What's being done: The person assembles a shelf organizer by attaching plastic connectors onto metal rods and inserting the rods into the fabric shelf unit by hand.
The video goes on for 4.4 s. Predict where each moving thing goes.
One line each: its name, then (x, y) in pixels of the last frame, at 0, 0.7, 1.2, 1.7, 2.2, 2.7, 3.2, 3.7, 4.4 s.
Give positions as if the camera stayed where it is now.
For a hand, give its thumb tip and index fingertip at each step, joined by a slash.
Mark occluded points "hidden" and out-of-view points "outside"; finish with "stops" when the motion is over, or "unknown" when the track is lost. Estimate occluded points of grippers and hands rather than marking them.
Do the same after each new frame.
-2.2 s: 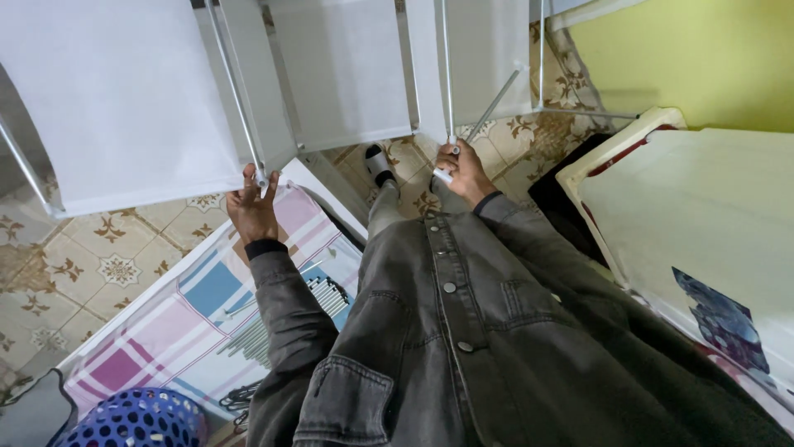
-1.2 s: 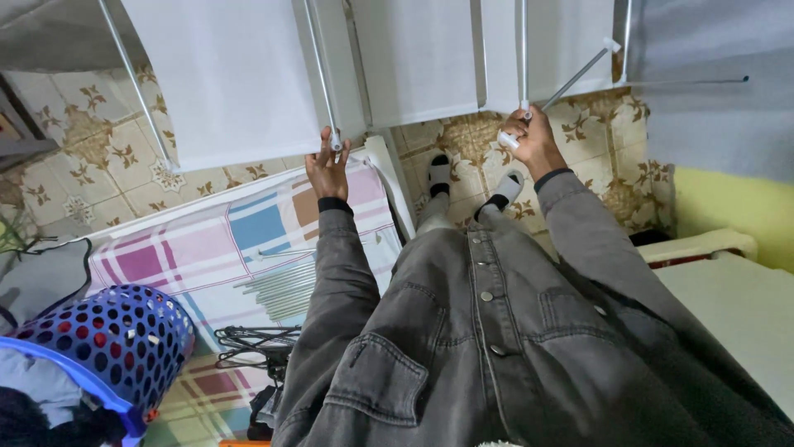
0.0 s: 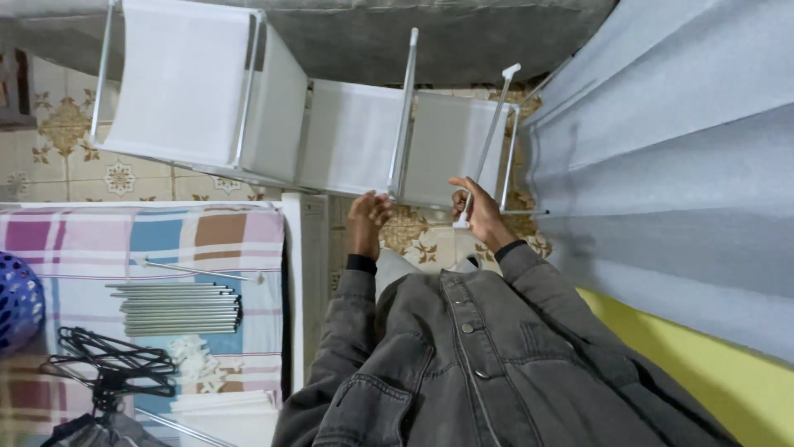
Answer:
metal rod with white end connectors: (488, 147) (531, 107) (578, 137) (592, 157) (588, 152) (587, 150) (593, 149) stops
left hand: (364, 197)/(372, 192) (514, 218)/(508, 214) (536, 213)/(523, 211) (557, 238)/(542, 234) (572, 236)/(551, 227) (569, 233)/(553, 229) (570, 230)/(562, 231) (575, 229)/(569, 231) (569, 217)/(571, 226)
right hand: (469, 180)/(451, 184) (513, 160)/(496, 165) (620, 81)/(611, 89) (638, 78)/(624, 83) (616, 68)/(606, 75) (607, 68)/(602, 75) (610, 66)/(609, 76) (607, 64)/(603, 73) (608, 74)/(610, 71)

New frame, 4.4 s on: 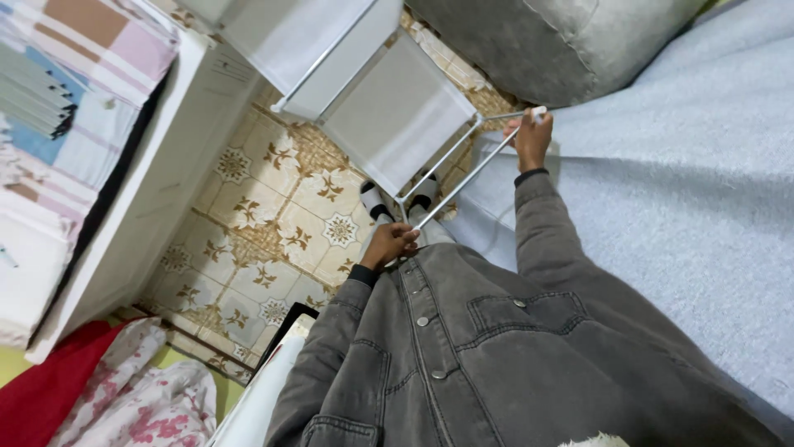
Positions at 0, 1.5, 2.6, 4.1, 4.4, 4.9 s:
metal rod with white end connectors: (475, 173) (469, 149) (464, 144) (462, 153) (466, 151) (483, 148)
left hand: (417, 231)/(415, 238) (419, 225)/(418, 214) (421, 225)/(420, 209) (423, 222)/(412, 213) (424, 221)/(413, 210) (429, 223)/(419, 212)
right hand: (526, 113)/(530, 110) (423, 202)/(423, 205) (424, 193)/(422, 200) (420, 210)/(417, 210) (420, 210)/(419, 211) (428, 214)/(429, 209)

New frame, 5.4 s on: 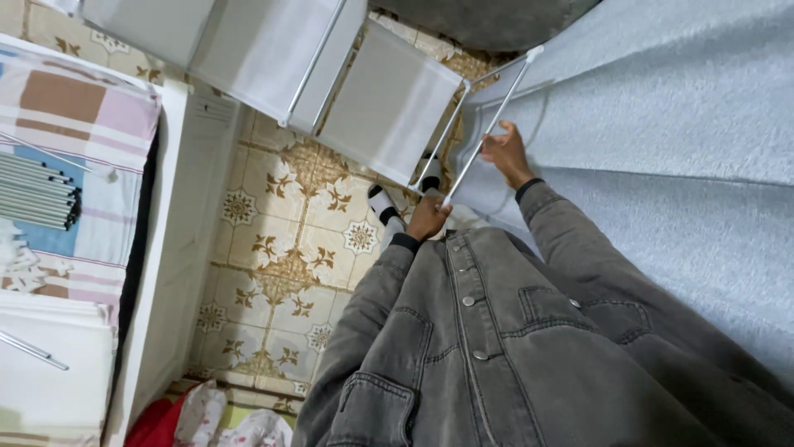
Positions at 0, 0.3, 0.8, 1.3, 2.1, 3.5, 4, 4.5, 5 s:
metal rod with white end connectors: (491, 127) (499, 120) (506, 130) (500, 141) (505, 136) (485, 103) (488, 78) (553, 92) (553, 92)
left hand: (452, 204)/(446, 197) (458, 198)/(451, 190) (462, 205)/(453, 197) (451, 216)/(447, 212) (458, 211)/(453, 208) (362, 206)/(358, 201) (354, 209)/(351, 204) (342, 208)/(339, 202) (282, 255)/(286, 249)
right hand: (483, 137)/(499, 125) (519, 98)/(540, 86) (546, 70)/(551, 62) (548, 74)/(547, 64) (549, 66)/(545, 64) (450, 153)/(449, 149) (458, 129)/(455, 129) (423, 118)/(438, 88) (330, 210)/(330, 199)

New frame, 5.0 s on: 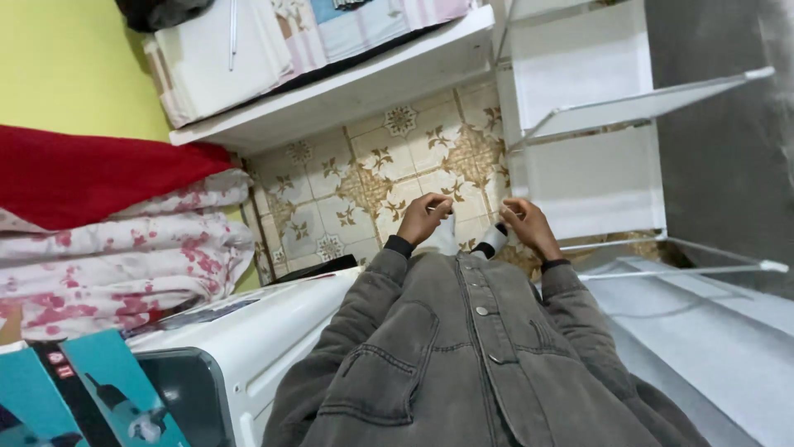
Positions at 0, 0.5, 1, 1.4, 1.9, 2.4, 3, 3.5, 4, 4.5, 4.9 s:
plain metal rod: hidden hidden hidden hidden hidden hidden outside (406, 73) (563, 162) (576, 169) (585, 188)
left hand: (449, 202)/(450, 201) (398, 188)/(402, 186) (386, 161)/(390, 161) (393, 133)/(394, 132) (376, 73)/(379, 77) outside/(347, 6) outside/(346, 2) (401, 65)/(403, 67) (487, 141)/(486, 132) (490, 145)/(491, 139) (496, 135)/(498, 131)
right hand: (502, 209)/(506, 202) (471, 186)/(473, 181) (454, 152)/(451, 148) (454, 112)/(452, 112) (457, 66)/(454, 72) (417, 40)/(416, 46) (408, 28)/(407, 37) (430, 49)/(427, 57) (515, 134)/(510, 132) (551, 151)/(543, 144) (601, 189)/(585, 176)

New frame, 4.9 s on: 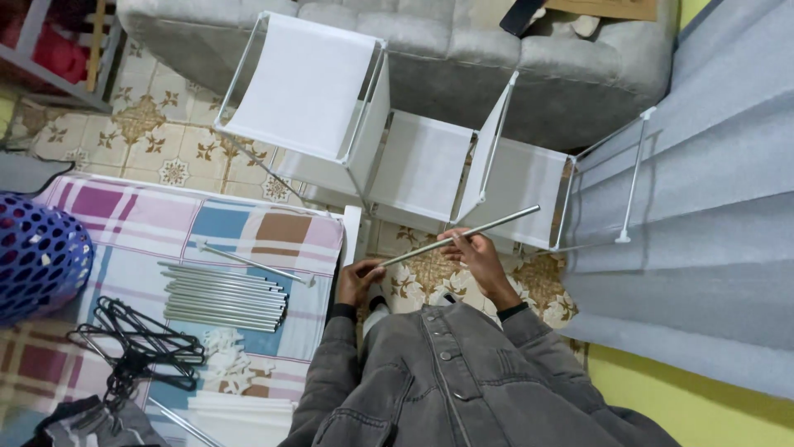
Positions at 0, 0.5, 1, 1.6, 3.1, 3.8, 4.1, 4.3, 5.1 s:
plain metal rod: (457, 237) (394, 244) (326, 230) (251, 229) (278, 159) (288, 146) (314, 156) stops
left hand: (381, 267)/(381, 264) (308, 240)/(319, 242) (351, 229)/(357, 226) (289, 227)/(294, 223) (306, 183)/(304, 175) (313, 179)/(311, 172) (328, 183)/(323, 174) stops
right hand: (457, 234)/(444, 236) (480, 235)/(475, 233) (444, 240)/(439, 237) (380, 246)/(377, 241) (363, 195)/(360, 198) (351, 194)/(351, 193) (332, 196)/(322, 187) (335, 195)/(335, 196) (333, 191)/(331, 191)

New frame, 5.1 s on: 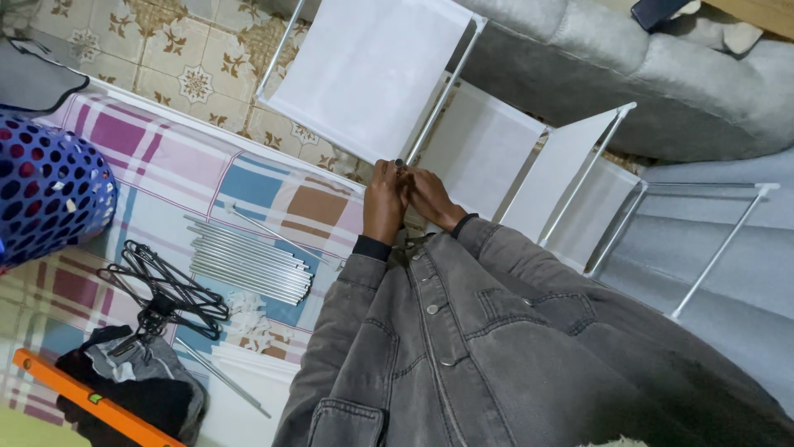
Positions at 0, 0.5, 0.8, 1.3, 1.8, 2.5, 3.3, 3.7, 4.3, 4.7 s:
plain metal rod: (401, 169) (403, 171) (416, 182) stops
metal rod with white end connectors: (283, 237) (283, 237) (283, 237) (283, 237) (283, 237) (262, 230) (347, 198) (320, 203) (324, 215) (331, 205)
left hand: (403, 183)/(398, 167) (408, 193)/(399, 173) (389, 226)/(383, 217) (376, 268)/(371, 264) (308, 287)/(310, 286) (323, 239)/(323, 242) (401, 255)/(409, 248) (364, 229)/(382, 240) (361, 217)/(376, 228) (363, 208)/(379, 220)
right hand: (403, 182)/(400, 181) (406, 181)/(401, 169) (419, 207)/(426, 184) (414, 236)/(415, 223) (376, 264)/(378, 258) (390, 272)/(392, 265) (407, 263)/(401, 263) (391, 260)/(388, 247) (382, 260)/(380, 244) (386, 256)/(386, 239)

